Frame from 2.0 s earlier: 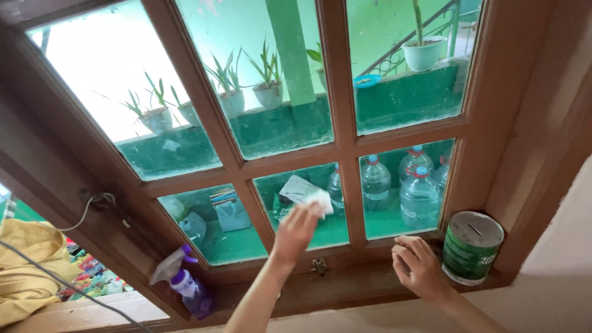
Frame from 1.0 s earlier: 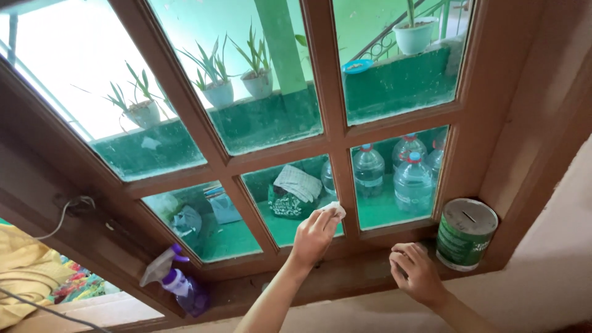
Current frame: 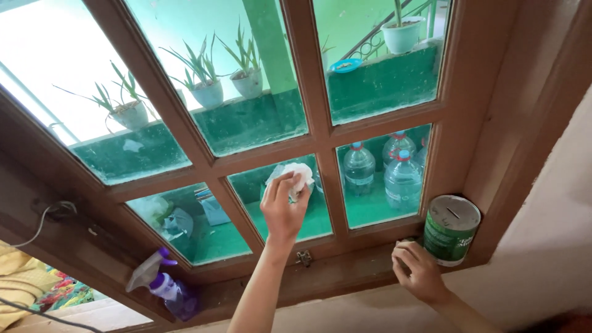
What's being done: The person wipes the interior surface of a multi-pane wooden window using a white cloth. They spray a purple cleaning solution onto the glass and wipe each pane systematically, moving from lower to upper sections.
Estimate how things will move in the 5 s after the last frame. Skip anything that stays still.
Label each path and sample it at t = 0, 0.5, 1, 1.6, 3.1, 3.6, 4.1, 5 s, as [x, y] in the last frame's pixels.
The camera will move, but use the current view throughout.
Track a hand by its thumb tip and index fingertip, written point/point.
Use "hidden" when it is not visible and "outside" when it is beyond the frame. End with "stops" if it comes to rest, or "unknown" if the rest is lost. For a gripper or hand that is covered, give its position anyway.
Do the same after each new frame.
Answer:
white cloth: [296, 176] [313, 181] [325, 219] [364, 151] [362, 219] [366, 210] [361, 170] [380, 148]
left hand: [302, 181]/[298, 180] [323, 188]/[318, 188] [330, 227]/[330, 220] [365, 159]/[370, 155] [336, 177]/[343, 166] [337, 185]/[340, 168] [361, 189]/[368, 179] [369, 154]/[376, 144]
right hand: [394, 257]/[393, 256] [395, 261]/[393, 260] [394, 255]/[393, 256] [385, 202]/[379, 190] [357, 227]/[356, 222] [358, 218]/[354, 213] [359, 181]/[362, 183] [451, 259]/[452, 254]

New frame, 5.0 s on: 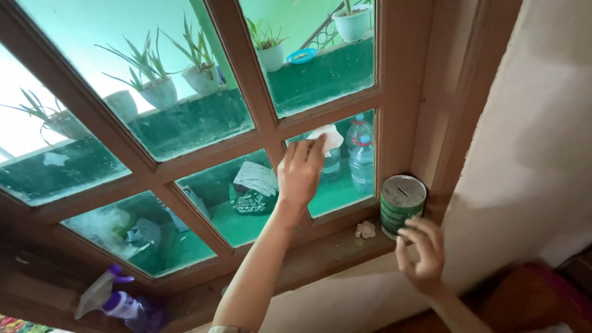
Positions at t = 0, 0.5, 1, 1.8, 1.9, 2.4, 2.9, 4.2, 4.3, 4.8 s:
white cloth: [327, 138] [353, 136] [374, 132] [327, 137] [329, 138] [371, 126] [375, 171] [332, 212] [333, 211] [314, 143]
left hand: [317, 145]/[322, 134] [339, 145]/[346, 133] [358, 139]/[366, 127] [317, 149]/[318, 141] [318, 148]/[319, 143] [353, 138]/[360, 130] [363, 177]/[367, 185] [325, 213]/[326, 221] [324, 214]/[327, 220] [302, 153]/[310, 149]
right hand: [401, 236]/[402, 231] [374, 269]/[367, 265] [393, 276]/[372, 263] [377, 264]/[369, 263] [379, 268]/[369, 269] [377, 279]/[370, 279] [386, 289]/[376, 286] [372, 301]/[363, 300] [373, 302]/[363, 300] [378, 300]/[368, 297]

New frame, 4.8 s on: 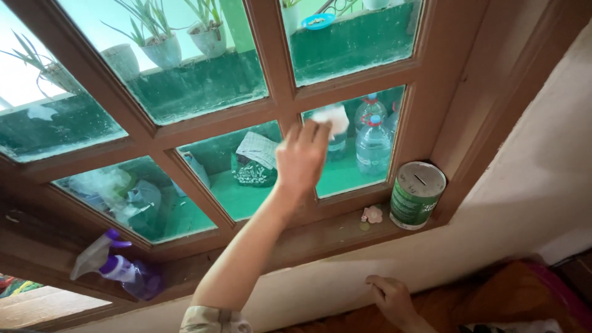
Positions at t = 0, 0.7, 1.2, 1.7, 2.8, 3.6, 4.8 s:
white cloth: [331, 118] [356, 167] [359, 175] [374, 102] [383, 177] [383, 77] [305, 69]
left hand: [317, 128]/[326, 125] [350, 167]/[349, 175] [347, 180]/[351, 183] [350, 100]/[357, 109] [371, 182]/[372, 187] [361, 98]/[375, 78] [290, 74]/[287, 37]
right hand: [375, 284]/[366, 280] [379, 284]/[370, 280] [384, 283]/[376, 276] [386, 289]/[378, 282] [388, 294]/[381, 289] [388, 279]/[375, 274] [299, 89]/[282, 81]

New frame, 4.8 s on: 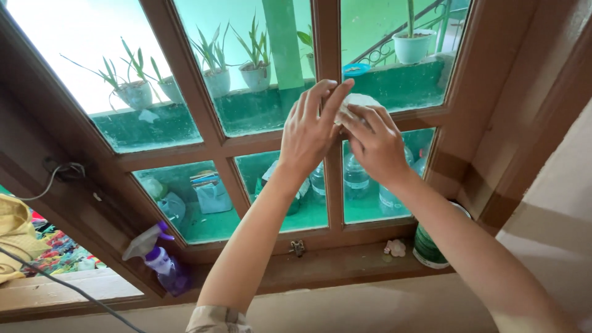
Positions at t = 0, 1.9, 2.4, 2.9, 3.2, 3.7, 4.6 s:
white cloth: [357, 105] hidden hidden outside [445, 56] [421, 97] [369, 101]
left hand: [343, 108]/[348, 81] [335, 127]/[338, 97] stops

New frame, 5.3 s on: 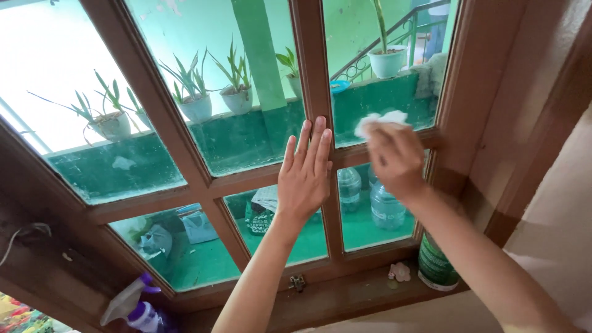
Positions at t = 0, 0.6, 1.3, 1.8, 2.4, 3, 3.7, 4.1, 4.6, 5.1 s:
white cloth: [379, 123] [430, 19] [379, 91] [375, 42] [427, 53] [374, 84] [434, 77] [398, 55] [362, 30] [454, 5]
right hand: [369, 133]/[365, 127] [434, 18]/[428, 6] [373, 99]/[363, 102] [380, 44]/[367, 32] [424, 52]/[420, 43] [366, 81]/[366, 70] [433, 78]/[433, 67] [395, 51]/[397, 41] [365, 27]/[359, 15] [449, 1]/outside

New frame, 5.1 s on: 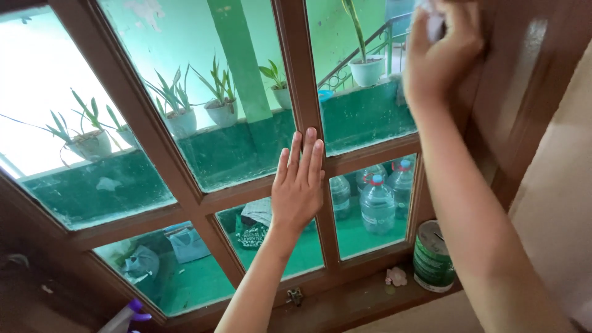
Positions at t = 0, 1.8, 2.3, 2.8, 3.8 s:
white cloth: [431, 15] hidden [418, 11] [398, 9] outside

